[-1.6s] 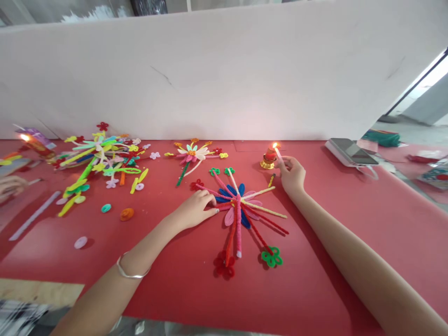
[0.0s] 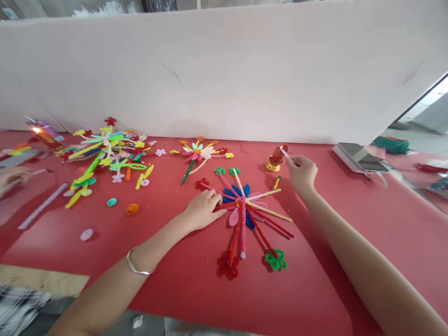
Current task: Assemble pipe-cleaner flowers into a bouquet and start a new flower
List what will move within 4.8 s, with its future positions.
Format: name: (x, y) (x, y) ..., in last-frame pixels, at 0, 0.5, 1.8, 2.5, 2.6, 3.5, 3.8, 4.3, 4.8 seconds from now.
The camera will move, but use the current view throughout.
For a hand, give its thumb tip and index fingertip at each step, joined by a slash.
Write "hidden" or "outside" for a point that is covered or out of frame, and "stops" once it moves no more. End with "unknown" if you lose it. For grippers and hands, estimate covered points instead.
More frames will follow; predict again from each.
translucent hot glue stick: (286, 155) (287, 156) (278, 161) (252, 193) (251, 195) (250, 197) (250, 197) (250, 198) (250, 194)
left hand: (225, 210)/(219, 209) (225, 209)/(219, 209) (221, 207)/(219, 208) (220, 203)/(227, 201) (221, 205)/(229, 203) (223, 208)/(232, 205) (224, 208)/(232, 205) (238, 222)/(242, 210) (241, 222)/(242, 209)
right hand: (287, 158)/(286, 162) (289, 160)/(287, 161) (287, 162)/(285, 175) (252, 192)/(248, 194) (251, 193)/(249, 197) (248, 198)/(246, 200) (245, 201)/(245, 206) (248, 200)/(242, 197) (246, 197)/(244, 198)

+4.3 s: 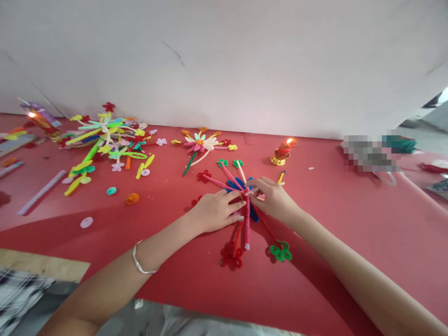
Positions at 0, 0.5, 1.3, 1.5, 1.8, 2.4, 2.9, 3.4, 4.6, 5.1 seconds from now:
translucent hot glue stick: (253, 191) (254, 187) (258, 181) (259, 180) (260, 177) (298, 156) (298, 149) stops
right hand: (251, 193)/(245, 191) (249, 190)/(247, 191) (248, 199)/(246, 203) (251, 196)/(247, 200) (263, 178)/(265, 177) (305, 160)/(305, 157) (305, 155)/(306, 154) (299, 157)/(302, 153) (304, 153)/(300, 159) (303, 154)/(299, 160)

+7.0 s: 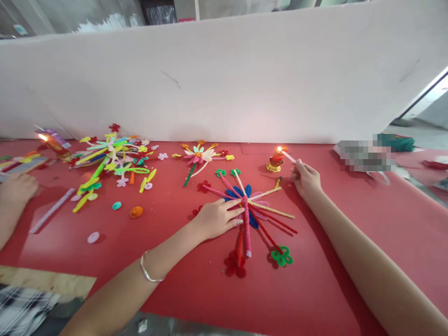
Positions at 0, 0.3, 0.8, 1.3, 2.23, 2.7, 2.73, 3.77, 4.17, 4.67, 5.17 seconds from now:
translucent hot glue stick: (290, 158) (289, 163) (260, 192) (252, 200) hidden hidden hidden hidden hidden (255, 192) (258, 191)
right hand: (298, 160)/(294, 166) (293, 165)/(298, 169) (266, 192)/(264, 189) (254, 197)/(254, 201) (248, 202)/(252, 213) (247, 202)/(244, 205) (247, 203)/(244, 205) (250, 205)/(253, 211) (253, 204)/(257, 212) (259, 193)/(260, 198) (262, 190)/(257, 196)

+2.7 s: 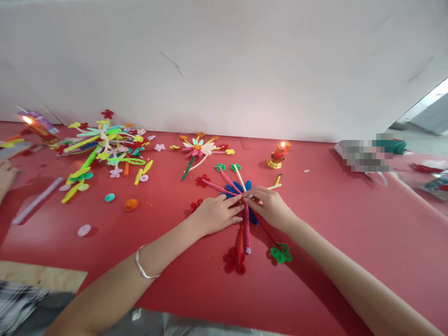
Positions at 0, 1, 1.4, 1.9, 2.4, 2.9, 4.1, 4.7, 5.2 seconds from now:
translucent hot glue stick: hidden hidden hidden (255, 188) (258, 187) (256, 188) (271, 175) (285, 176) (282, 201)
left hand: (240, 218)/(242, 207) (241, 218)/(243, 207) (241, 218)/(243, 207) (240, 217)/(243, 206) (240, 217)/(243, 206) (240, 217)/(243, 206) (221, 194)/(220, 192) (205, 182)/(206, 180) (214, 187)/(213, 187)
right hand: (246, 198)/(244, 201) (250, 200)/(252, 207) (252, 200)/(256, 208) (259, 189)/(259, 194) (262, 186)/(256, 192) (257, 192)/(256, 190) (274, 176)/(268, 183) (287, 175)/(288, 183) (282, 203)/(287, 213)

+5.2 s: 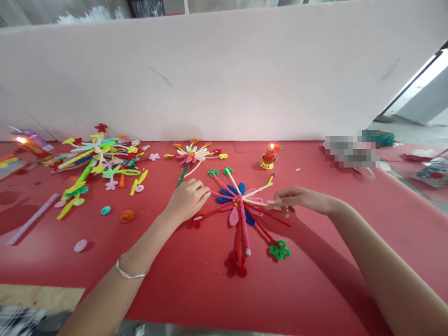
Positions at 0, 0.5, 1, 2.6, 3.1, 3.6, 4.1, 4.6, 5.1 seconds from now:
translucent hot glue stick: (274, 202) (274, 207) (260, 206) (257, 198) (257, 197) (271, 181) (291, 163) (279, 153) (279, 153)
large pink and blue pipe-cleaner flower: (240, 202) (240, 203) (234, 202) (230, 202) stops
small green pipe-cleaner blossom: (82, 191) (82, 191) (82, 191) (82, 191) (89, 185) (102, 175) (189, 183) (188, 182) (195, 183)
left hand: (208, 193)/(208, 193) (185, 186)/(184, 187) (156, 189)/(153, 182) (97, 192)/(82, 189) (101, 185)/(92, 187) (97, 173)/(95, 173) (191, 179)/(186, 181) (191, 178)/(185, 181) (196, 180)/(192, 184)
right hand: (275, 204)/(281, 213) (275, 208)/(279, 218) (261, 206)/(258, 212) (259, 200)/(256, 206) (259, 200)/(256, 205) (275, 182)/(273, 190) (295, 168)/(294, 167) (284, 158)/(284, 160) (284, 156)/(284, 158)

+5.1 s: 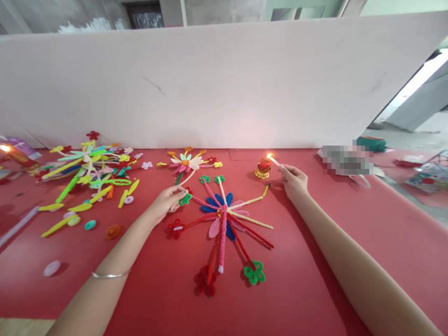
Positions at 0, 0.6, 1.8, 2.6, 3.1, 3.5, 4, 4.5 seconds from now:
small green pipe-cleaner blossom: (185, 199) (184, 191) (179, 186) stops
left hand: (189, 191)/(185, 195) (184, 192)/(180, 193) (182, 190)/(182, 186) (183, 190)/(182, 189) stops
right hand: (280, 167)/(281, 167) (279, 168)/(278, 171) (277, 170)/(274, 174) (276, 167)/(276, 168) (278, 170)/(275, 172) (276, 170)/(276, 170) (276, 170)/(280, 173) (275, 171)/(280, 173)

